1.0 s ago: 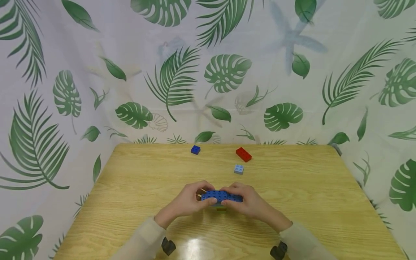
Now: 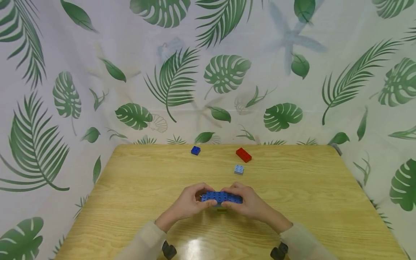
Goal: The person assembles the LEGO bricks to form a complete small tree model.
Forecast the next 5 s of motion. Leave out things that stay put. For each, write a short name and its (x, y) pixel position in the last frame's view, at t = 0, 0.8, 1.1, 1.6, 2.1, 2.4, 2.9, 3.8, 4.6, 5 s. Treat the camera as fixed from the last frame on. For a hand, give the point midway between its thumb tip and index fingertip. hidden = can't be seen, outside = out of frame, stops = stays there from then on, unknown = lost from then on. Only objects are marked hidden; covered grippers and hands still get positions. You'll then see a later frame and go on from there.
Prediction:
small light blue LEGO brick: (239, 169) (239, 169) (239, 169) (239, 169) (240, 170) (238, 175) (235, 185) (234, 193) stops
right hand: (227, 192) (241, 167) (242, 165) (243, 165) (244, 169) (242, 173) (239, 182) (237, 190) stops

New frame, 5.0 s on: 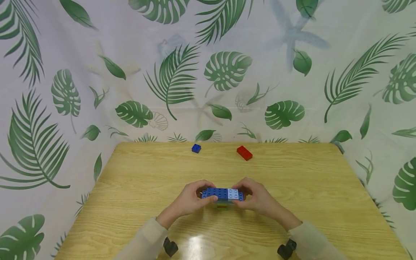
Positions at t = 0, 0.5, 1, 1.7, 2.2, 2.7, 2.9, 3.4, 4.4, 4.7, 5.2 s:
red rectangular LEGO brick: (244, 152) (244, 152) (244, 152) (244, 152) (244, 152) (244, 153) (242, 153) (232, 161) (223, 190) stops
right hand: (237, 191) (239, 179) (248, 157) (251, 154) (251, 154) (251, 154) (250, 154) (242, 161) (234, 186) stops

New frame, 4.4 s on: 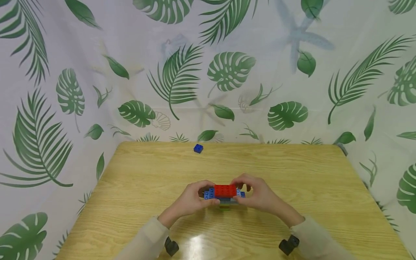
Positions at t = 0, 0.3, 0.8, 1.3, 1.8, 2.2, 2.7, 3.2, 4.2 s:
left hand: (225, 189) (225, 188) (225, 185) (225, 186) (224, 186) (224, 186) (217, 169) (204, 153) (205, 150)

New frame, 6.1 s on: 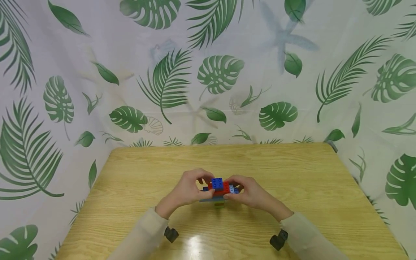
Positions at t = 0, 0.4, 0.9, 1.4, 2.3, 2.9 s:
small light blue LEGO brick: (231, 189) (231, 188) hidden hidden hidden (227, 181)
red rectangular LEGO brick: (220, 191) (218, 192) (218, 193) (218, 193) (217, 192) (215, 179)
small dark blue LEGO brick: (217, 183) (218, 185) (217, 184) (217, 184) (217, 184) (214, 172)
right hand: (228, 185) (226, 180) (225, 178) (225, 179) (225, 179) (229, 173)

